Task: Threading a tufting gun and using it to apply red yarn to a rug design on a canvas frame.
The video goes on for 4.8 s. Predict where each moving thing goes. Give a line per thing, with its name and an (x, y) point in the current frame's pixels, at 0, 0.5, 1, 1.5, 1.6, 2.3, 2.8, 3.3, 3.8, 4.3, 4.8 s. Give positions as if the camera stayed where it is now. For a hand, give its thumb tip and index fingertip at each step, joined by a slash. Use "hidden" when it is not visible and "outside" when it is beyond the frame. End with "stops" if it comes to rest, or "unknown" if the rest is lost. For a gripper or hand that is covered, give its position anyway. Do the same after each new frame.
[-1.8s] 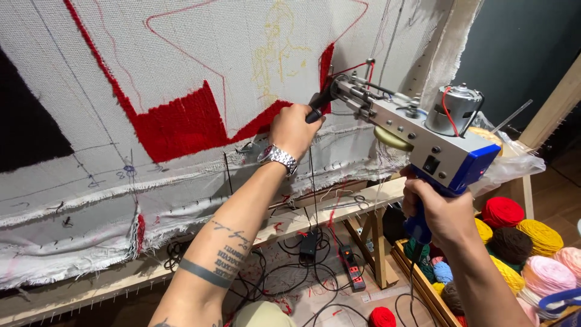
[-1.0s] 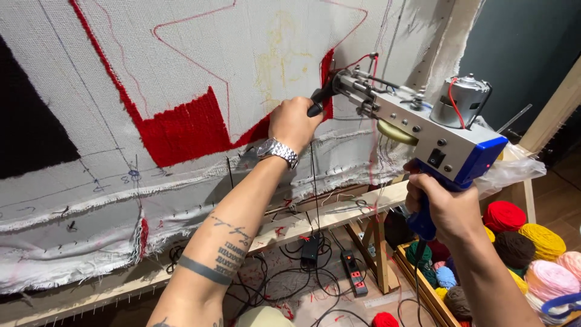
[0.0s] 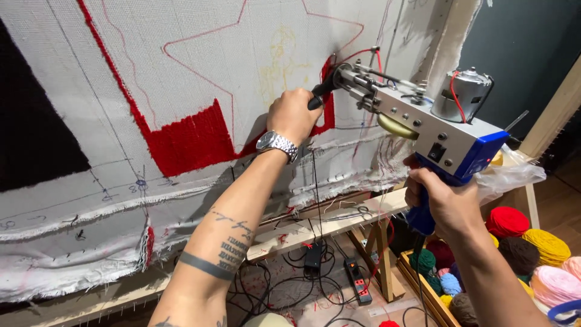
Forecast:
silver and blue tufting gun: (431, 127) (432, 127) (455, 137) (509, 176) (515, 180) (489, 200) (412, 221) (432, 234) (431, 237) (423, 206) (448, 227)
red yarn strand: (379, 64) (379, 64) (379, 64) (393, 178) (397, 179) (374, 232) (345, 253) (317, 245) (335, 276) (343, 278) (382, 207)
left hand: (315, 109)/(310, 116) (317, 101)/(311, 108) (348, 117)/(334, 126) (401, 162)/(408, 162) (401, 168)/(411, 167) (372, 200)/(380, 200) (284, 184)/(285, 186) (308, 208)/(312, 203) (307, 210)/(310, 206) (320, 212)/(327, 208) (345, 226)/(351, 218)
right hand: (417, 171)/(412, 167) (416, 170)/(411, 163) (440, 188)/(441, 179) (496, 232)/(485, 202) (500, 236)/(500, 223) (389, 264)/(357, 227) outside (436, 207)/(427, 207) (416, 226)/(404, 224) (448, 236)/(404, 242) (452, 257)/(445, 256)

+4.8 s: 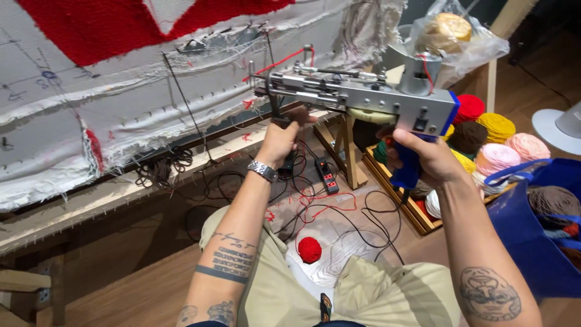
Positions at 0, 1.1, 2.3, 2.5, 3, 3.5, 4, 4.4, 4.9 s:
silver and blue tufting gun: (399, 109) (424, 73) (420, 53) (411, 46) (380, 54) (377, 45) (375, 41) (377, 38) (381, 24)
left hand: (301, 121)/(307, 113) (333, 80)/(322, 94) (332, 63)/(321, 77) (324, 60)/(312, 74) (285, 44)/(273, 54) (281, 32)/(268, 35) (280, 26)/(267, 30) (278, 20)/(267, 25) (275, 7)/(266, 10)
right hand: (400, 136)/(395, 138) (412, 113)/(420, 103) (406, 96)/(412, 89) (398, 91)/(404, 86) (368, 90)/(373, 97) (360, 76)/(366, 90) (356, 71)/(357, 84) (358, 70)/(358, 81) (363, 60)/(362, 75)

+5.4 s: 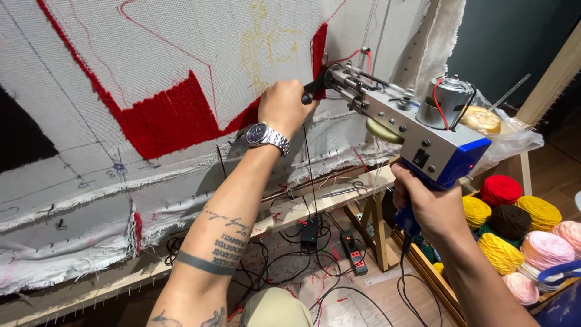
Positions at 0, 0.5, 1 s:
left hand: (312, 106)/(299, 104) (311, 100)/(297, 96) (312, 94)/(298, 90)
right hand: (397, 165)/(400, 184) (397, 161)/(401, 178) (395, 158)/(396, 172)

